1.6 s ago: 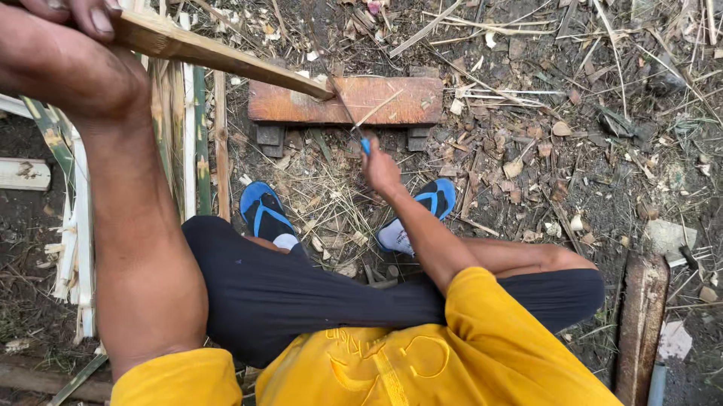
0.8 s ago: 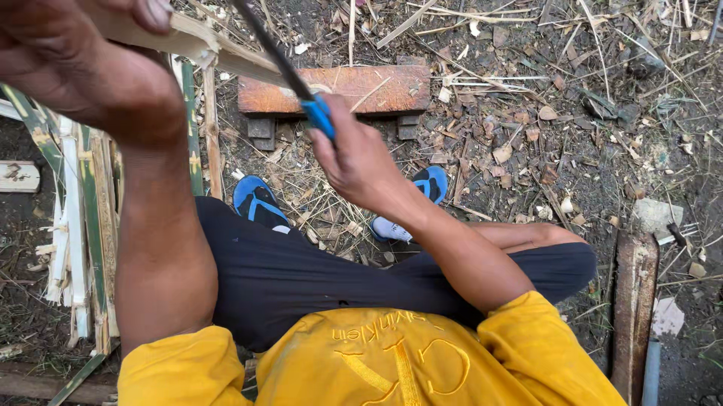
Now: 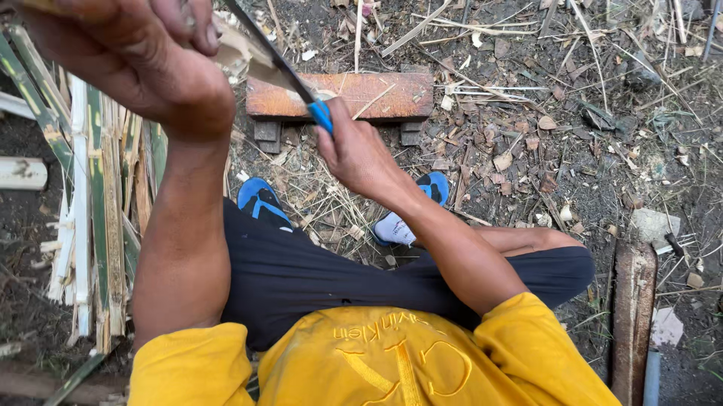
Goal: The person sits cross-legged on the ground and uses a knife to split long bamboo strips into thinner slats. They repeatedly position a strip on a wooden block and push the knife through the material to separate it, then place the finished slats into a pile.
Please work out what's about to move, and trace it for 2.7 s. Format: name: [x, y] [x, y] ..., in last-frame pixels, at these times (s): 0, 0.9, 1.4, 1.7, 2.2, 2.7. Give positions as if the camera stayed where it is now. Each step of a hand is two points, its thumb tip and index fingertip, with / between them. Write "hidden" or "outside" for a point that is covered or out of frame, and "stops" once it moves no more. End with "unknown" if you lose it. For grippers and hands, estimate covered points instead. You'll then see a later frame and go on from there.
knife with blue handle: [288, 70] [253, 77] [242, 91] [301, 89] [314, 102] [318, 96]
long bamboo strip: [239, 54] [202, 47] [199, 56] [196, 61] [191, 61] [188, 55]
left hand: [110, 42]/outside [29, 31]/[100, 34] [10, 39]/[101, 53] [12, 39]/[103, 55] [4, 38]/[96, 54] [3, 37]/[77, 33]
right hand: [314, 130]/[323, 118] [301, 145]/[309, 120] [296, 141]/[301, 118] [318, 133]/[328, 125] [334, 138]/[343, 128] [340, 138]/[349, 130]

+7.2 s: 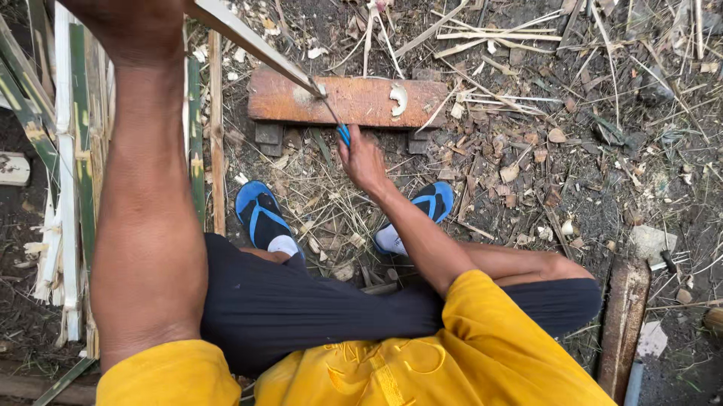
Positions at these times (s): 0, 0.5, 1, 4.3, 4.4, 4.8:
knife with blue handle: [332, 113] [349, 106] [367, 116] [342, 109] [350, 104] [440, 92]
long bamboo strip: hidden [241, 32] hidden hidden hidden [184, 45]
right hand: [344, 143]/[352, 137] [360, 150]/[369, 145] [372, 163]/[381, 158] [361, 156]/[370, 151] [375, 154]/[383, 151] [428, 117]/[431, 113]

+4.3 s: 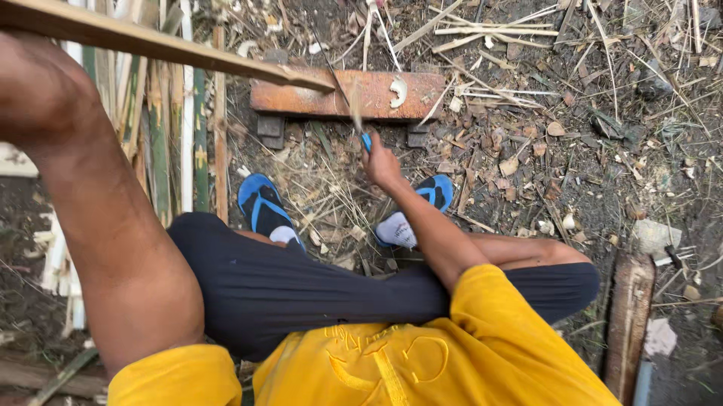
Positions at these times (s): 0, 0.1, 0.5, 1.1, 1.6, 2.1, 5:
knife with blue handle: [345, 99] [353, 95] [443, 81] [298, 96] [235, 82] [357, 109] [351, 94]
long bamboo strip: hidden hidden [194, 37] [204, 52] [176, 31] [193, 49] [281, 42]
right hand: [364, 147]/[373, 142] [378, 145]/[386, 143] [431, 106]/[434, 103] [324, 147]/[326, 132] [312, 156]/[317, 133] [370, 158]/[375, 148] [368, 150]/[376, 143]

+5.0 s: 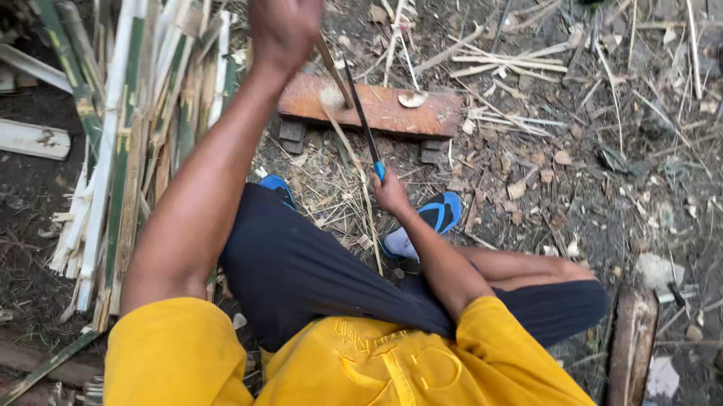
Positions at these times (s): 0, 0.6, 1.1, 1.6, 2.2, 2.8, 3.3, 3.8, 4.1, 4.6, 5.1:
knife with blue handle: [364, 122] [340, 104] [301, 109] [292, 121] [297, 118] [394, 131] [370, 135] [342, 135] [362, 140] [393, 119] [373, 76]
long bamboo strip: [325, 54] [136, 122] [38, 293] outside [50, 358] stops
long bamboo strip with green skin: hidden hidden hidden hidden hidden hidden [166, 137] [168, 124] [153, 49] [203, 47] [311, 41]
left hand: [316, 9]/outside [137, 93]/[133, 86] [85, 263]/[82, 270] [46, 324]/[54, 333] [119, 206]/[102, 196] [165, 136]/[171, 130] [161, 172]/[136, 165] [161, 146]/[154, 148] [170, 61]/[145, 48] unknown
right hand: [374, 173]/[382, 169] [366, 159]/[368, 163] [352, 181]/[351, 190] [353, 193]/[355, 201] [355, 192]/[357, 198] [399, 173]/[402, 178] [381, 186]/[386, 184] [372, 191]/[372, 195] [375, 184]/[376, 187] [388, 162]/[392, 163] [391, 152]/[398, 126]

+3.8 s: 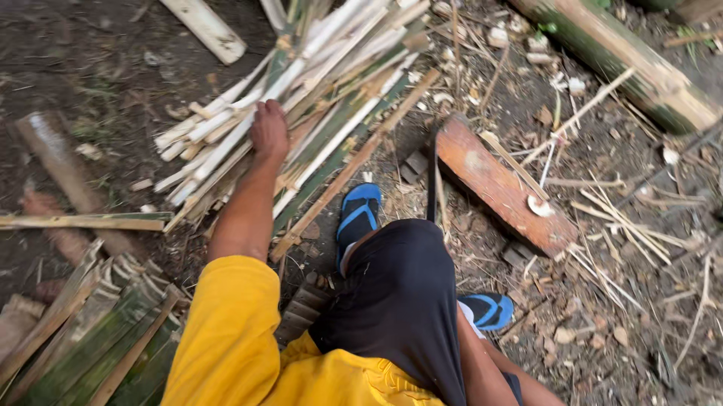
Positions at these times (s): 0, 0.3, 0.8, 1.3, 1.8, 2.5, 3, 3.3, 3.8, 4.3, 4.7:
knife with blue handle: [432, 186] [445, 200] [483, 198] [524, 173] [526, 174] [487, 167] [463, 169] [438, 142] [452, 179] [484, 160] [498, 149]
long bamboo strip with green skin: [296, 96] [336, 40] [397, 71] [536, 143] [526, 136] [527, 129] [452, 95] [413, 76] [404, 82] [492, 107] [555, 146]
left hand: [279, 110]/[272, 107] [342, 56]/[331, 36] unknown
right hand: [430, 249]/[426, 252] [434, 244]/[432, 247] [456, 231]/[458, 234] [498, 245]/[518, 226] [503, 251]/[531, 228] [478, 223]/[490, 215] [456, 203]/[464, 201] [444, 202]/[450, 197] [438, 219]/[449, 218] [464, 217]/[472, 215] [482, 207]/[491, 201]

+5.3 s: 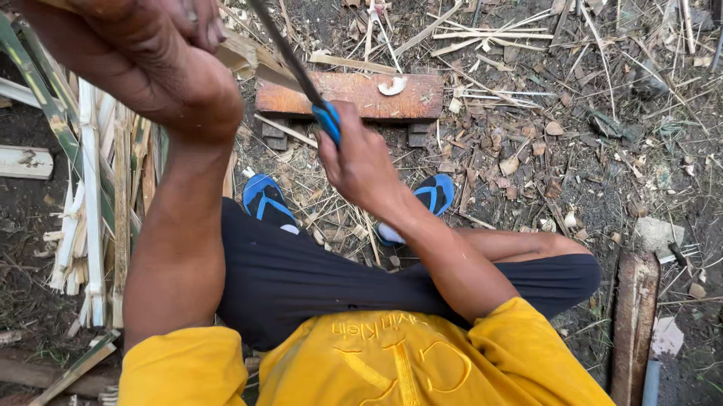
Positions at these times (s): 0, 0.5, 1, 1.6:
knife with blue handle: [298, 70] [289, 70] [287, 82] [318, 99]
long bamboo strip with green skin: [246, 59] [231, 37] [211, 39] [185, 49]
left hand: [117, 26]/outside outside [41, 19]/[89, 14] [31, 29]/[75, 37]

